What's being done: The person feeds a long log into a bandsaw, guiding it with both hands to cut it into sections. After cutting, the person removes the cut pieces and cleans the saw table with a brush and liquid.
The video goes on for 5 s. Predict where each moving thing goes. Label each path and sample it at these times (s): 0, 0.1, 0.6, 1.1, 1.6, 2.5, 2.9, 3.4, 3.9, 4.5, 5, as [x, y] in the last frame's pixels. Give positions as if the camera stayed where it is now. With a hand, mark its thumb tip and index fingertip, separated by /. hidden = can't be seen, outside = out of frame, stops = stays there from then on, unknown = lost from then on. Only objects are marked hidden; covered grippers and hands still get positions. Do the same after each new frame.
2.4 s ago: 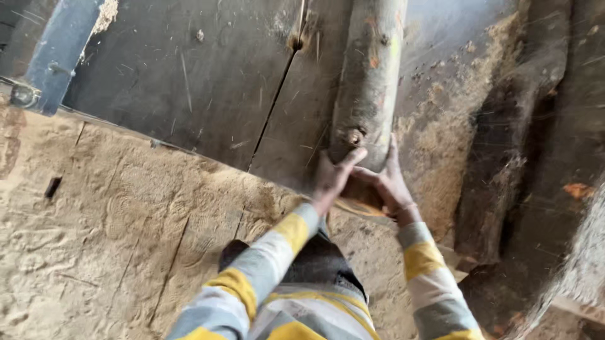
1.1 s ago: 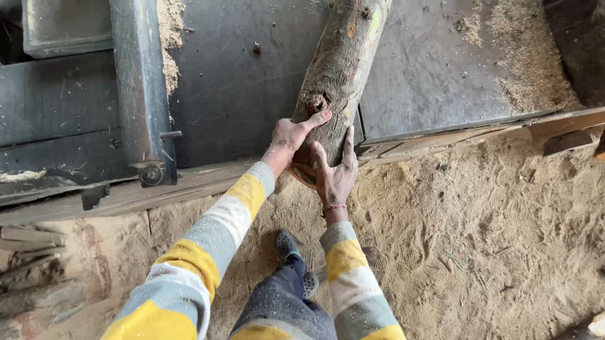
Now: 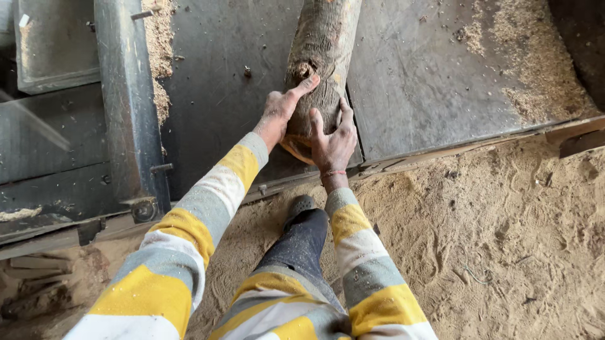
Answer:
wooden log: [320, 68] [318, 61] [309, 44] [302, 40] [291, 35] [291, 35] [291, 35] [291, 35] [291, 35] hidden hidden
left hand: [314, 81]/[295, 100] [311, 73]/[297, 92] [305, 40]/[291, 60] [286, 8]/[269, 27] [197, 161]/[197, 157] [149, 162]/[153, 156] [153, 126]/[134, 111] [118, 118]/[116, 114] outside/[32, 88] [151, 182]/[135, 160] [152, 175]/[136, 155]
right hand: [312, 110]/[345, 96] [313, 102]/[341, 93] [314, 76]/[332, 70] [310, 95]/[310, 103] [283, 140]/[284, 135] [153, 163]/[177, 126] [152, 162]/[182, 127] [152, 154]/[182, 122] [155, 150]/[181, 128] [152, 150]/[178, 128] [146, 142]/[181, 118]

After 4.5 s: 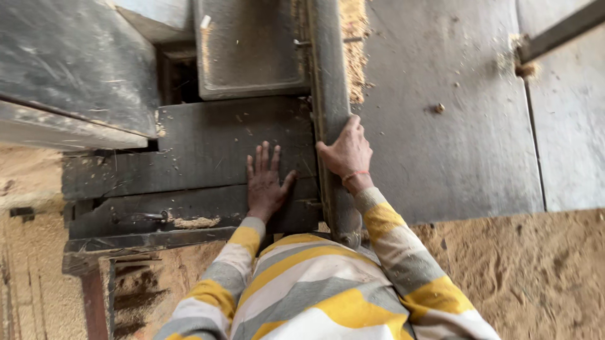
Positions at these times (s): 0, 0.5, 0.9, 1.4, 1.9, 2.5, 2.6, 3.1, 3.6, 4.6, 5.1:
left hand: [294, 173]/[276, 146] [294, 165]/[276, 140] [362, 124]/[331, 94] [363, 120]/[346, 79] [351, 99]/[340, 56] [349, 101]/[340, 59] [349, 99]/[340, 58] [366, 102]/[352, 60] [343, 62]/[324, 41] unknown
right hand: [322, 143]/[352, 120] [316, 134]/[353, 109] [405, 126]/[398, 123] [447, 109]/[442, 98] [435, 113]/[430, 109] [432, 113]/[428, 108] [431, 113]/[428, 108] [432, 124]/[428, 119] [350, 80]/[368, 61] [313, 85]/[335, 39] [320, 93]/[343, 46]

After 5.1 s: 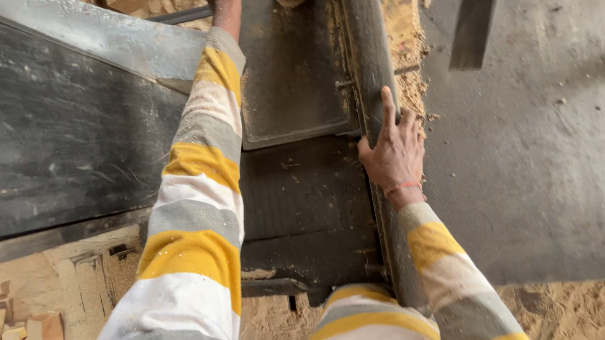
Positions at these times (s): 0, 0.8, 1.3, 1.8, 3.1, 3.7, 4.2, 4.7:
red-handled paintbrush: hidden [306, 58] [593, 78] outside outside outside outside outside
right hand: [364, 144]/[391, 89] [396, 156]/[401, 149] [571, 225]/[571, 218] [545, 238]/[545, 229] outside outside outside outside

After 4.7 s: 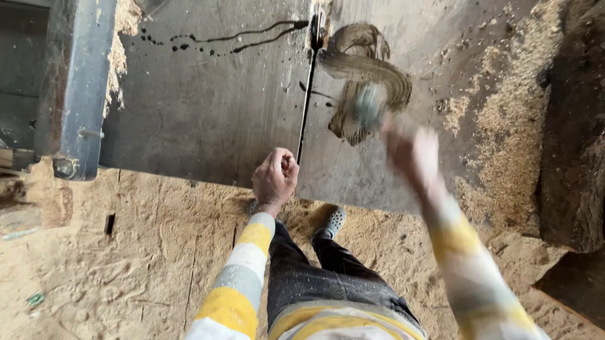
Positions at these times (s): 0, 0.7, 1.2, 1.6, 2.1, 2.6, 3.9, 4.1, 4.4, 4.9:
red-handled paintbrush: [373, 109] [286, 110] [234, 51] [241, 61] [299, 75] [191, 105] hidden hidden hidden hidden
flat metal strip: outside outside outside outside outside outside outside outside outside [1, 18]
left hand: [290, 156]/[288, 156] [245, 137]/[246, 137] [221, 140]/[221, 137] [221, 145]/[222, 142] [215, 145]/[216, 142] [216, 140]/[220, 140] [109, 99]/[107, 79] [103, 92]/[107, 79] [103, 87]/[104, 73] outside/[19, 11]
right hand: [393, 114]/[396, 130] [323, 142]/[315, 124] [288, 88]/[288, 65] [289, 87]/[288, 91] [345, 97]/[343, 87] [263, 117]/[270, 112] outside [159, 7]/outside [183, 10]/[197, 8] [54, 28]/[52, 16]

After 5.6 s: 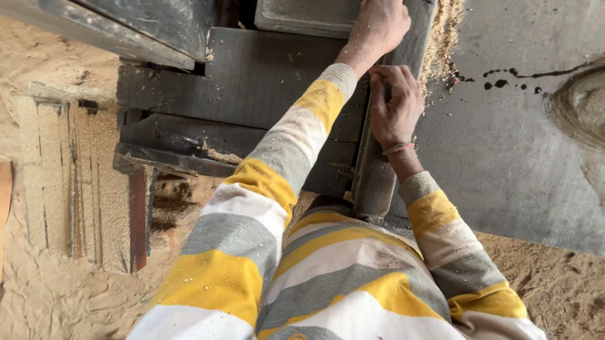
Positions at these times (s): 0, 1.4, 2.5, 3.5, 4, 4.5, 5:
left hand: [403, 5]/outside outside outside/[194, 9] unknown
right hand: [377, 78]/[375, 75] [376, 84]/[372, 79] [265, 93]/[260, 24] outside outside outside outside

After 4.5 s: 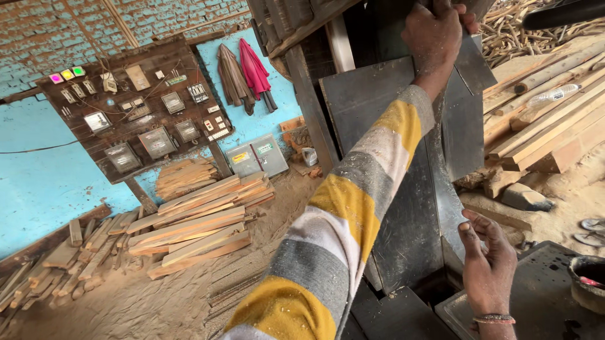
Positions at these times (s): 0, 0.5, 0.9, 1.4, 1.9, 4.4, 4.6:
flat metal strip: [470, 52] [479, 53] [482, 57] [541, 228] outside hidden outside
left hand: outside/[455, 9] outside/[470, 13] outside/[470, 14] [462, 162]/[484, 178] outside unknown
right hand: [464, 226]/[467, 216] [461, 235]/[463, 225] [461, 245]/[461, 236] [489, 300]/[488, 299] outside outside outside

